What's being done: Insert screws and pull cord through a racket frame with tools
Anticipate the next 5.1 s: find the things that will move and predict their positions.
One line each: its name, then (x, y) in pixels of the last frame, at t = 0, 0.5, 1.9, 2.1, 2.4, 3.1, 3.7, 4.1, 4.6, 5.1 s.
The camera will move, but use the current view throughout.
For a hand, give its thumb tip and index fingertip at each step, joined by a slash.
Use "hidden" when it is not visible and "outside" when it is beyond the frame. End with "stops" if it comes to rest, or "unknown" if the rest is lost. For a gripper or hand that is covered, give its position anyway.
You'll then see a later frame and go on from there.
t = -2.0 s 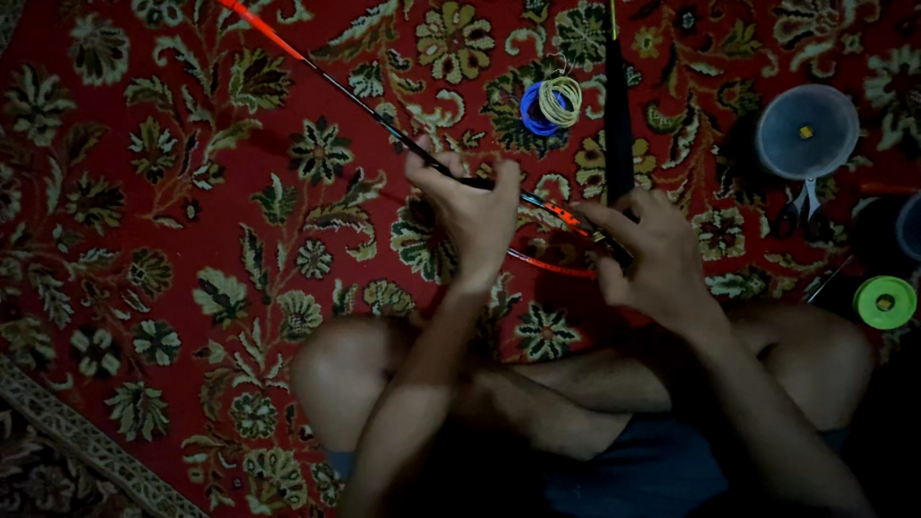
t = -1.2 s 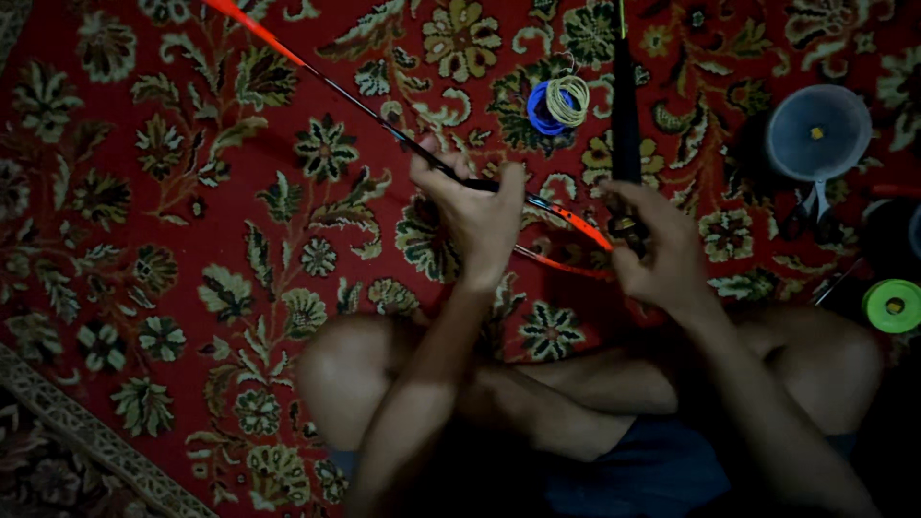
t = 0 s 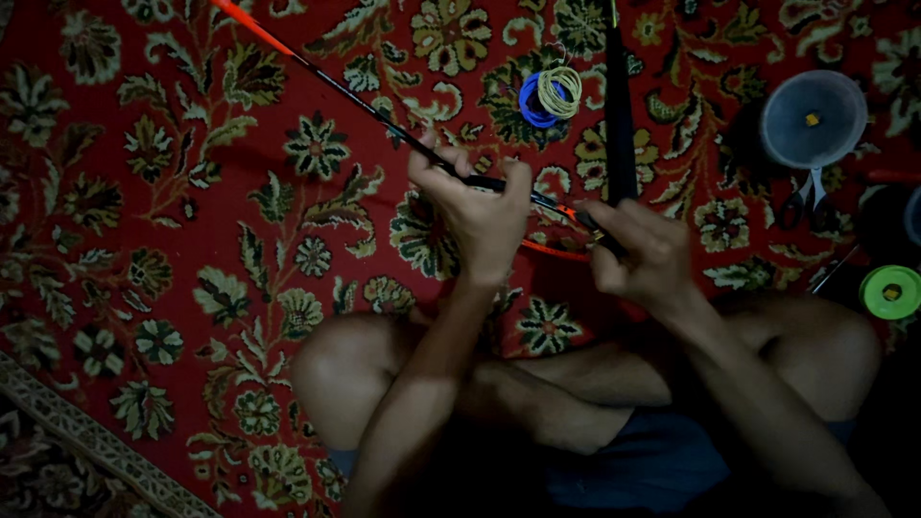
small black and yellow pliers: (607, 242) (628, 217) (611, 240) (614, 242) (620, 225) (620, 244) (618, 247) (607, 240) (614, 229) (624, 229)
left hand: (506, 168)/(435, 136) (502, 169)/(430, 139) (510, 168)/(445, 136) (518, 171)/(452, 139) (492, 175)/(427, 143) (513, 163)/(449, 132) (516, 166)/(456, 134) (514, 164)/(455, 131) (526, 157)/(445, 131) (558, 164)/(453, 130)
right hand: (603, 238)/(580, 210) (617, 220)/(609, 164) (602, 229)/(578, 202) (608, 233)/(584, 211) (604, 230)/(583, 189) (610, 242)/(586, 204) (611, 238)/(581, 212) (585, 235)/(565, 206) (596, 224)/(583, 196) (604, 232)/(587, 198)

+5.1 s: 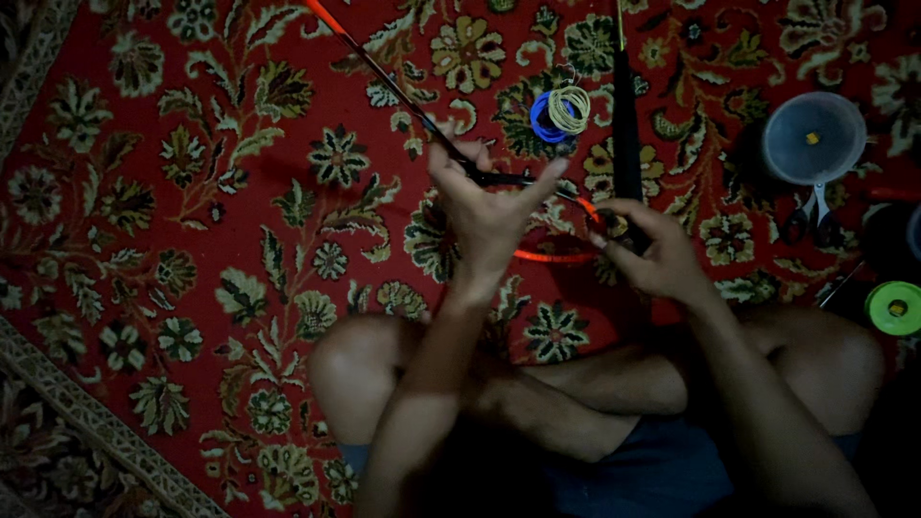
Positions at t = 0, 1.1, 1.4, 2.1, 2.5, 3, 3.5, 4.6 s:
orange and black badminton racket: (469, 168) (470, 156) (451, 174) (453, 173) (456, 169) (516, 160) (545, 125) (671, 117)
small black and yellow pliers: (626, 235) (618, 254) (636, 245) (643, 239) (608, 249) (617, 248) (598, 264) (598, 264)
thin metal awl: (840, 285) (840, 285) (840, 285) (840, 285) (840, 285) (840, 285) hidden (919, 207)
left hand: (564, 172)/(467, 140) (489, 150)/(456, 110) (464, 140)/(484, 120) (460, 131)/(474, 141) (476, 146)/(472, 142) (515, 140)/(526, 152) (548, 178)/(572, 164) (607, 205)/(615, 185)
right hand: (607, 239)/(592, 206) (620, 248)/(595, 223) (626, 223)/(605, 200) (642, 246)/(653, 221) (635, 242)/(637, 235) (690, 237)/(682, 209) (815, 239)/(826, 283) (916, 215)/(911, 188)

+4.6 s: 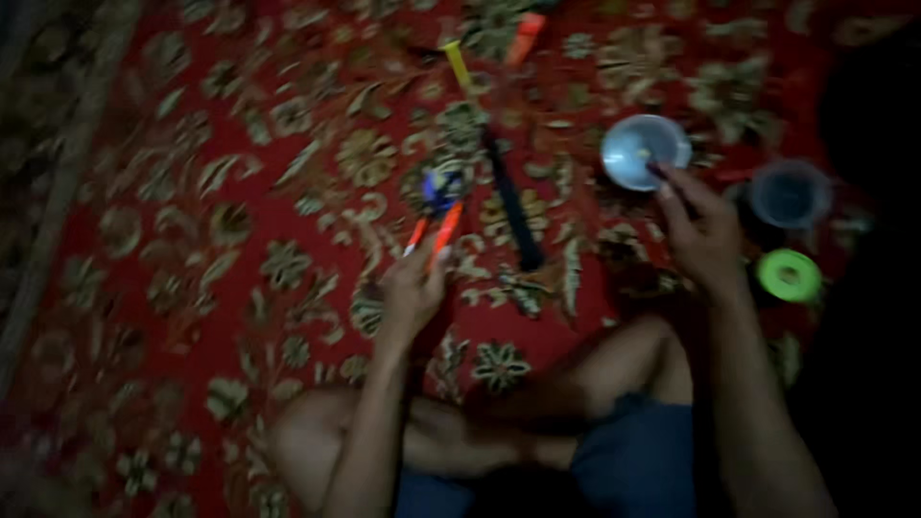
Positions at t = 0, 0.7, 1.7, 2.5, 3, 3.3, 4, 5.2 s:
orange and black badminton racket: (463, 170) (413, 191) (405, 198) (403, 198) (425, 196) (434, 192) (405, 208) (419, 221)
small black and yellow pliers: (528, 292) (528, 292) (528, 292) (528, 292) (528, 292) (528, 292) (508, 291) (434, 278)
thin metal awl: (665, 181) (430, 257) (402, 271) (404, 278) (428, 293) (455, 297) (473, 240) (473, 240)
left hand: (442, 254)/(444, 235) (408, 261)/(407, 241) (403, 261)/(394, 259) (403, 267)/(400, 272) (427, 277)/(423, 286) (437, 278)/(429, 284) (371, 253)/(359, 239) (376, 276)/(381, 255)
right hand: (664, 188)/(652, 169) (468, 278)/(450, 259) (461, 295)/(431, 276) (464, 297)/(434, 280) (473, 303)/(453, 285) (495, 314)/(488, 304) (492, 305)/(515, 301) (416, 301)/(389, 286)

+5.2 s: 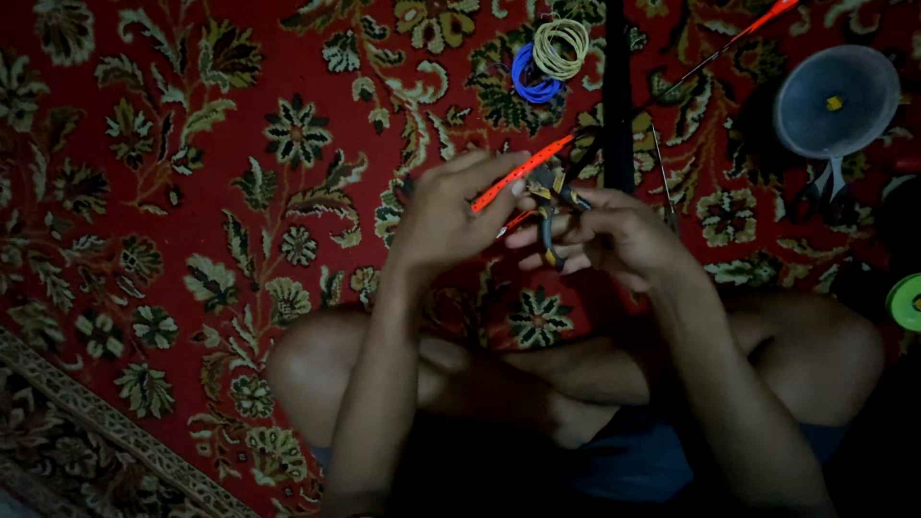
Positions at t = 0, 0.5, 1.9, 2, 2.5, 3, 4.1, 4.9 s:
orange and black badminton racket: (604, 134) (608, 131) (613, 131) (608, 134) (608, 137) (629, 77) (637, 81) (504, 197)
small black and yellow pliers: (554, 209) (570, 197) (564, 203) (560, 217) (592, 341) stops
left hand: (511, 190)/(529, 164) (516, 191)/(535, 163) (516, 190)/(535, 151) (512, 190)/(532, 149) (481, 164)/(498, 146) (483, 154)/(514, 156) (494, 167)/(507, 123) (535, 191)/(529, 151)
right hand: (558, 239)/(521, 207) (575, 219)/(548, 200) (586, 213)/(577, 205) (581, 225)/(586, 227) (575, 243)/(581, 239) (637, 179)/(683, 148) (726, 172)/(740, 126) (688, 175)/(670, 159)

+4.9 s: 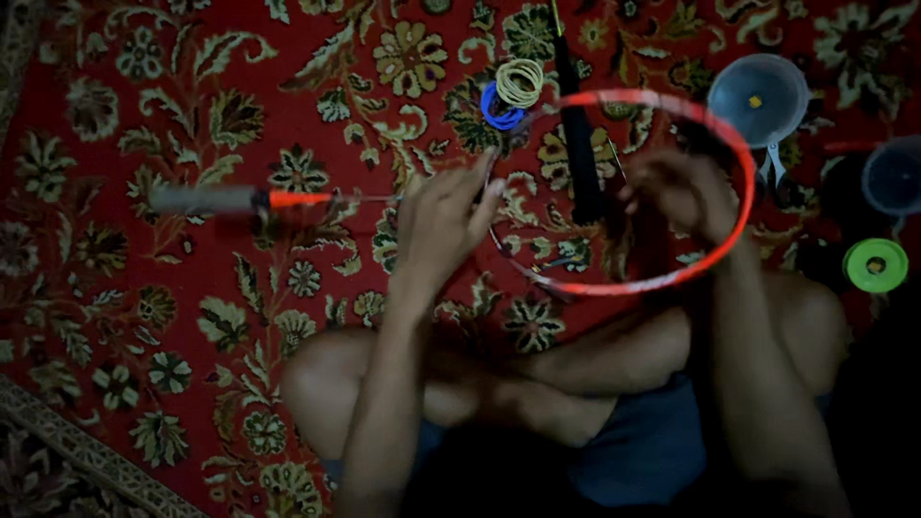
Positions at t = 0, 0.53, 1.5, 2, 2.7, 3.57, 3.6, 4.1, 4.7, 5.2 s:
orange and black badminton racket: (478, 199) (504, 221) (510, 239) (516, 246) (509, 244) (515, 248) (517, 248) (516, 258) (525, 257) (481, 206)
small black and yellow pliers: (560, 262) (552, 238) (540, 206) (545, 211) (563, 224) (555, 224) (555, 224) (568, 241) (565, 232) (554, 216)
left hand: (503, 190)/(494, 159) (519, 221)/(498, 158) (506, 224)/(512, 191) (519, 228)/(522, 194) (510, 226)/(518, 193) (517, 229)/(520, 197) (518, 229)/(521, 197) (516, 236)/(528, 207) (522, 241)/(527, 214) (498, 199)/(469, 152)
right hand: (636, 169)/(622, 160) (532, 250)/(535, 231) (555, 225)/(542, 180) (558, 214)/(542, 185) (564, 248)/(554, 193) (562, 259)/(554, 199) (562, 259)/(555, 202) (576, 284)/(531, 243) (562, 253)/(540, 219) (544, 253)/(541, 187)

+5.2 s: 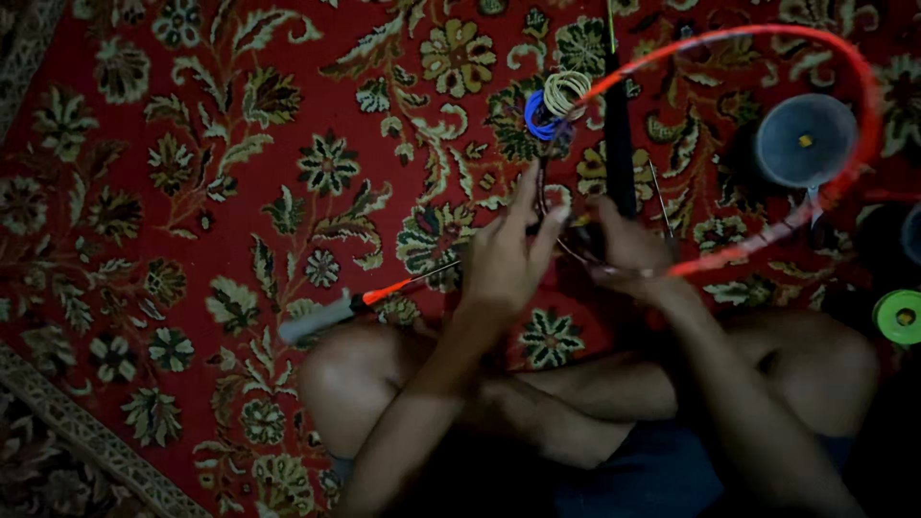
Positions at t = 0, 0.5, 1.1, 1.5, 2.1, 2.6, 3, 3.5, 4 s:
orange and black badminton racket: (538, 219) (508, 192) (531, 193) (542, 195) (533, 223) (529, 124) (590, 79) (670, 160) (640, 176)
small black and yellow pliers: (591, 235) (579, 251) stops
left hand: (558, 214)/(531, 162) (534, 192)/(494, 135) (546, 201)/(510, 145) (547, 206)/(518, 149) (542, 222)/(544, 164) (532, 192)/(494, 142) (501, 172)/(534, 165) (547, 204)/(550, 244) (551, 198)/(555, 230)
right hand: (583, 271)/(586, 204) (742, 165)/(713, 155) (750, 209)/(746, 179) (815, 192)/(804, 167) (801, 191)/(760, 186) (772, 171)/(759, 236) (724, 180)/(709, 224) (727, 185)/(700, 174) (674, 192)/(663, 191)

